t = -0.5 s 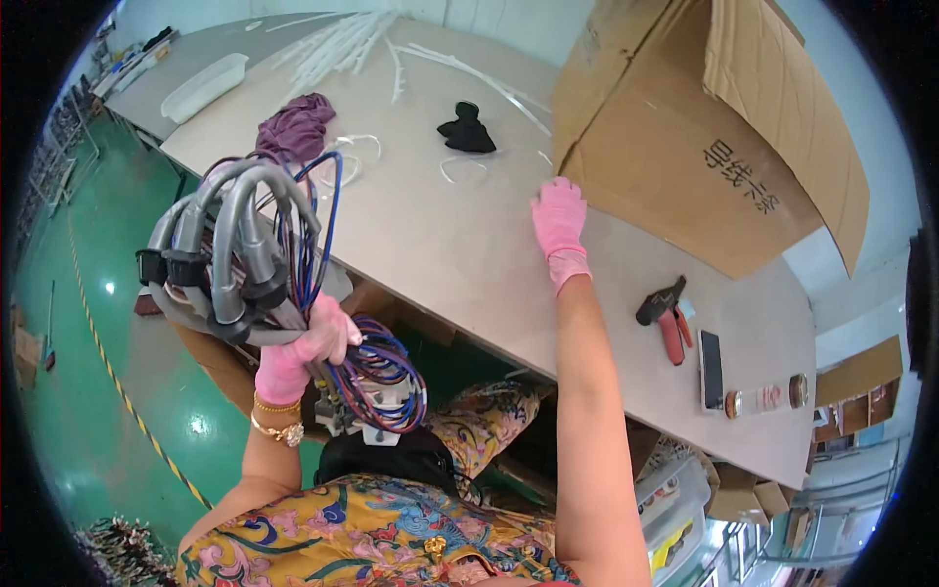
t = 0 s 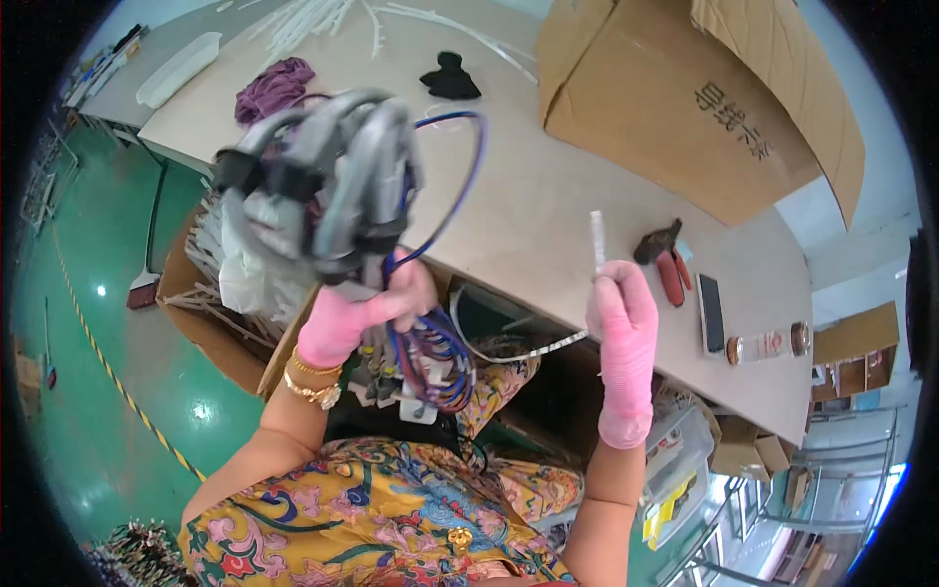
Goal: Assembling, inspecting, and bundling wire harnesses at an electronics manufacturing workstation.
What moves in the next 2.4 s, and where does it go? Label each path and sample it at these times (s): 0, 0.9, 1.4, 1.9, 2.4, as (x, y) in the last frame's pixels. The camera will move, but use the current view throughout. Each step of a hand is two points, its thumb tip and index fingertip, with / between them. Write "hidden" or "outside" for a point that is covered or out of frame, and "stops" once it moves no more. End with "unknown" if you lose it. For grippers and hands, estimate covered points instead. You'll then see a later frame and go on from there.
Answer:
bundle of multicolored wire harnesses: (367, 264) (549, 316) (583, 357) (577, 239) (537, 265)
white plastic tie strip: (565, 340) (563, 395) (563, 380) (562, 360) (612, 240)
left hand: (413, 301)/(408, 295) (547, 364)/(534, 317) (546, 366)/(556, 340) (569, 245)/(570, 234) (580, 277)/(575, 276)
right hand: (600, 279)/(594, 280) (582, 347)/(596, 330) (544, 379)/(591, 349) (587, 334)/(586, 326) (614, 251)/(603, 257)

